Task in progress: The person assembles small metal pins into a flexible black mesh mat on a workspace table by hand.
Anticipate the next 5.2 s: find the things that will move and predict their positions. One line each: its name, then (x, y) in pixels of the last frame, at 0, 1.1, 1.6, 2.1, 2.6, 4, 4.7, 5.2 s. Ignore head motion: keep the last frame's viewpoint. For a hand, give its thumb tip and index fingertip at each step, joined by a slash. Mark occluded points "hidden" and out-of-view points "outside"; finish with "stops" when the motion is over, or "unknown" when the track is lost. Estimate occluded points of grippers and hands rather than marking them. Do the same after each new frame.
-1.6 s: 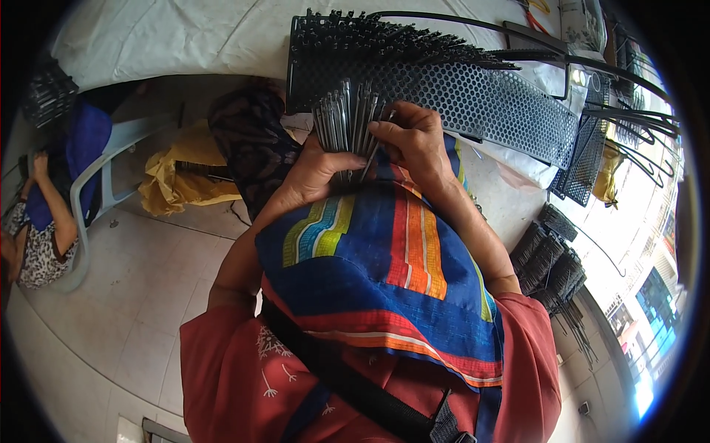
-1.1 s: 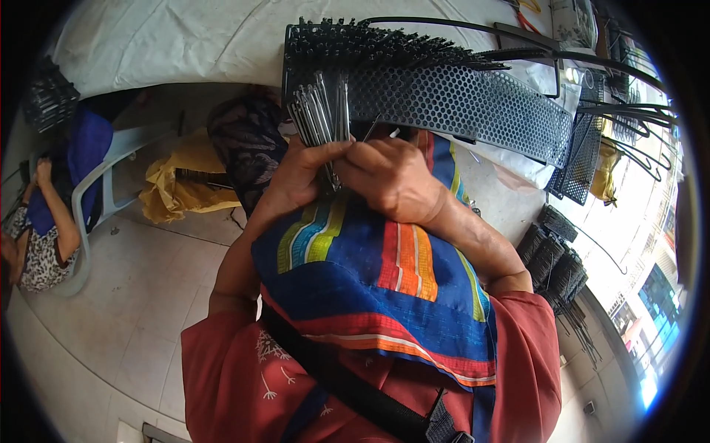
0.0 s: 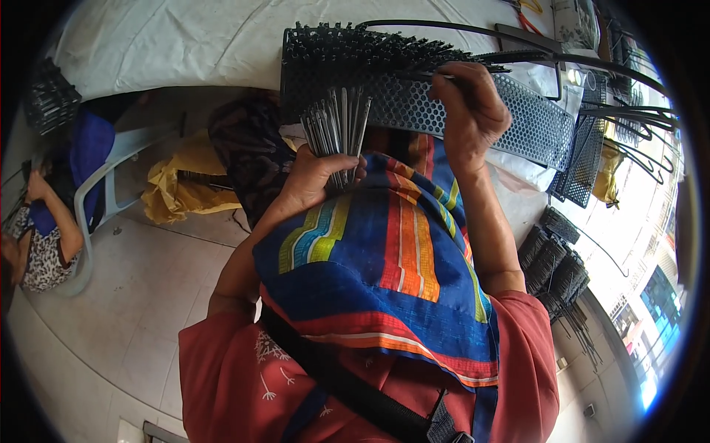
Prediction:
thin metal pin: (416, 76) (392, 71) hidden hidden hidden hidden hidden hidden
thin metal pin: hidden hidden (369, 131) (373, 144) (423, 102) hidden hidden hidden
thin metal pin: hidden hidden hidden hidden hidden hidden (373, 130) (379, 144)
left hand: (355, 161)/(355, 151) (360, 160)/(357, 146) (360, 164)/(360, 141) (354, 163)/(354, 143) (356, 164)/(358, 153) (360, 156)/(362, 140) (366, 167)/(368, 146) (362, 167)/(369, 146)
right hand: (434, 79)/(441, 74) (396, 72)/(403, 64) (367, 126)/(370, 109) (376, 127)/(377, 118) (444, 87)/(450, 80) (374, 119)/(371, 113) (366, 121)/(371, 123) (370, 123)/(370, 124)

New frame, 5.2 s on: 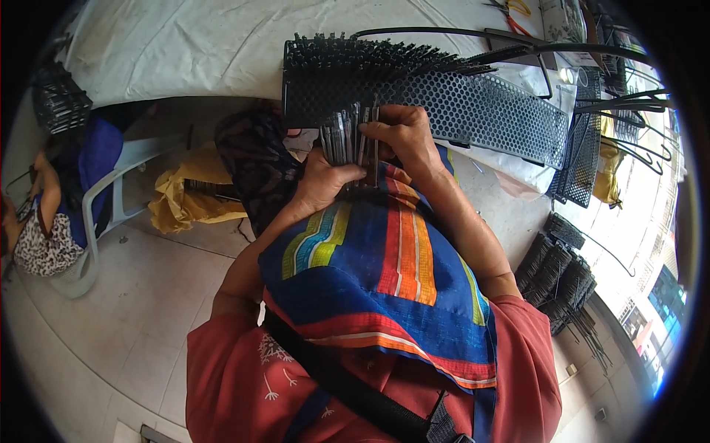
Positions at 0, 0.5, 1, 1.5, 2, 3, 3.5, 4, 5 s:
bundle of metal pins: (344, 144) (348, 132) (361, 141) (355, 134) (353, 180) (344, 148) (314, 147) (308, 145) (313, 140)
thin metal pin: (376, 147) (386, 153) (392, 164) hidden hidden hidden hidden hidden hidden
thin metal pin: hidden hidden hidden hidden hidden (377, 147) (388, 119) (326, 79) (293, 68)
left hand: (360, 170)/(367, 151) (370, 148)/(377, 136) (373, 156)/(384, 155) (379, 167)/(385, 149) (379, 204)/(382, 175) (367, 177)/(368, 154) (337, 169)/(337, 154) (331, 165)/(334, 155) (334, 162)/(335, 153)
right hand: (366, 127)/(367, 129) (380, 130)/(381, 132) (401, 173)/(400, 160) (409, 142)/(406, 105) (438, 112)/(408, 102) (370, 148)/(375, 152) (399, 107)/(396, 104) (339, 84)/(340, 74) (304, 71)/(301, 62)

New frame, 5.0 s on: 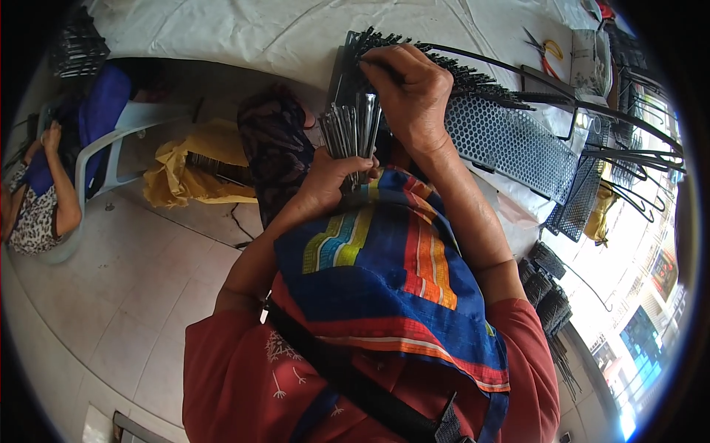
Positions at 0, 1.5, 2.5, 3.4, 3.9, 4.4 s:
bundle of metal pins: (352, 137) (348, 146) (348, 140) (353, 141) (362, 148) (359, 146)
thin metal pin: hidden (372, 150) (406, 81) (386, 81) hidden hidden
left hand: (370, 164)/(370, 154) (366, 176)/(379, 147) (370, 162)/(371, 153) (374, 166)/(373, 156) (382, 181)/(385, 162) (381, 173)/(380, 158)
right hand: (370, 67)/(371, 57) (369, 137)/(370, 123) (422, 86)/(423, 75) (389, 73)/(394, 63) (390, 129)/(393, 127) (391, 129)/(390, 129)

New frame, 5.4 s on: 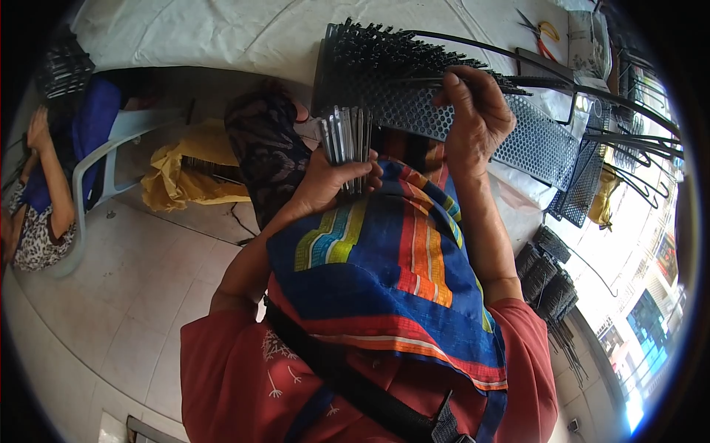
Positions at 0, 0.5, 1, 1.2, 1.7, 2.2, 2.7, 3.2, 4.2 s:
bundle of metal pins: (347, 142) (350, 140) (351, 139) (353, 143) (328, 137) (353, 128) (364, 138) (351, 138) (353, 136)
thin metal pin: (417, 80) (388, 73) hidden hidden hidden hidden hidden hidden hidden
thin metal pin: hidden hidden (378, 131) (383, 139) (396, 146) (398, 147) (392, 153) (431, 105) (400, 76)
left hand: (368, 165)/(372, 155) (370, 164)/(369, 156) (374, 170)/(372, 154) (378, 174)/(376, 154) (355, 147)/(355, 143) (371, 149)/(373, 138) (383, 168)/(385, 147) (371, 164)/(374, 151) (372, 163)/(372, 150)
right hand: (446, 77)/(445, 70) (391, 72)/(398, 62) (383, 123)/(391, 118) (379, 135)/(386, 137) (408, 128)/(411, 131) (381, 193)/(370, 180) (390, 137)/(395, 142) (448, 100)/(447, 94) (402, 83)/(408, 76)

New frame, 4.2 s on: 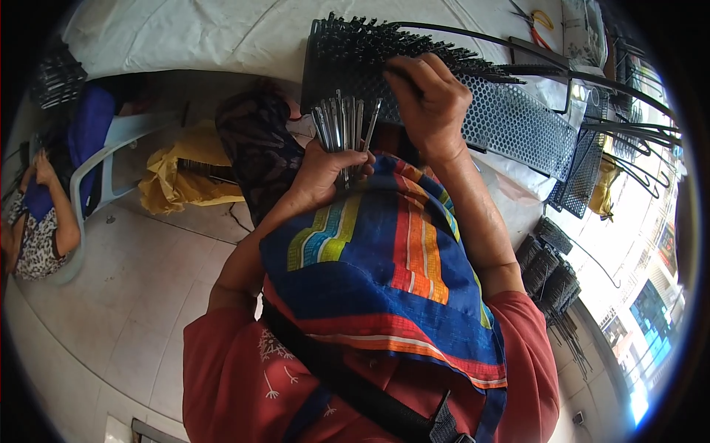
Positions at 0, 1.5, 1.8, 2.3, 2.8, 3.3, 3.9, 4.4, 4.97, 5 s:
thin metal pin: hidden (416, 111) (434, 78) (412, 69) hidden hidden hidden hidden hidden hidden
left hand: (363, 158)/(364, 145) (362, 153)/(364, 142) (368, 156)/(371, 145) (367, 152)/(368, 144) (366, 154)/(367, 143) (365, 148)/(365, 140) (369, 137)/(370, 127) (378, 159)/(380, 137) (363, 145)/(367, 143) (363, 145)/(367, 142)
right hand: (388, 76)/(395, 67) (432, 99)/(433, 98) (446, 81)/(453, 74) (416, 72)/(422, 62) (416, 89)/(422, 73) (391, 130)/(393, 121) (385, 163)/(380, 145) (383, 132)/(386, 133) (391, 179)/(381, 165) (383, 187)/(370, 171)

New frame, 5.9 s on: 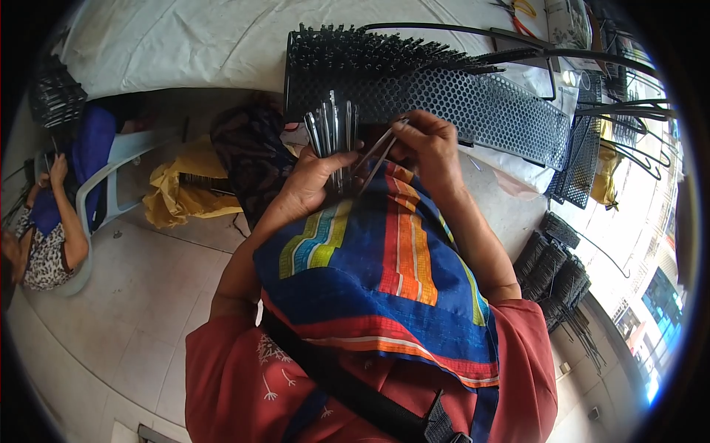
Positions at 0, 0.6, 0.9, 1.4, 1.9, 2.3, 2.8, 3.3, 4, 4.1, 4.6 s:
bundle of metal pins: (334, 136) (338, 138) (338, 138) (338, 138) (337, 137) (336, 137) (323, 141) (300, 144) stops
thin metal pin: (377, 153) (421, 82) (417, 80) (408, 77) (402, 74) (399, 70) hidden hidden hidden hidden hidden
thin metal pin: hidden hidden hidden hidden hidden hidden (361, 142) (318, 72) (291, 70) (290, 64) hidden
left hand: (355, 156)/(355, 143) (355, 162)/(359, 150) (356, 164)/(357, 148) (356, 163)/(358, 150) (354, 164)/(358, 151) (352, 166)/(356, 152) (347, 167)/(349, 147) (323, 162)/(323, 149) (324, 166)/(326, 151) (324, 166)/(327, 151) (332, 168)/(330, 149)
right hand: (397, 123)/(394, 123) (440, 86)/(442, 78) (438, 83)/(439, 75) (413, 81)/(415, 70) (406, 82)/(403, 61) (405, 78)/(403, 58) (362, 121)/(365, 113) (331, 60)/(331, 52) (297, 74)/(291, 61) (296, 72)/(290, 59) (324, 127)/(333, 121)

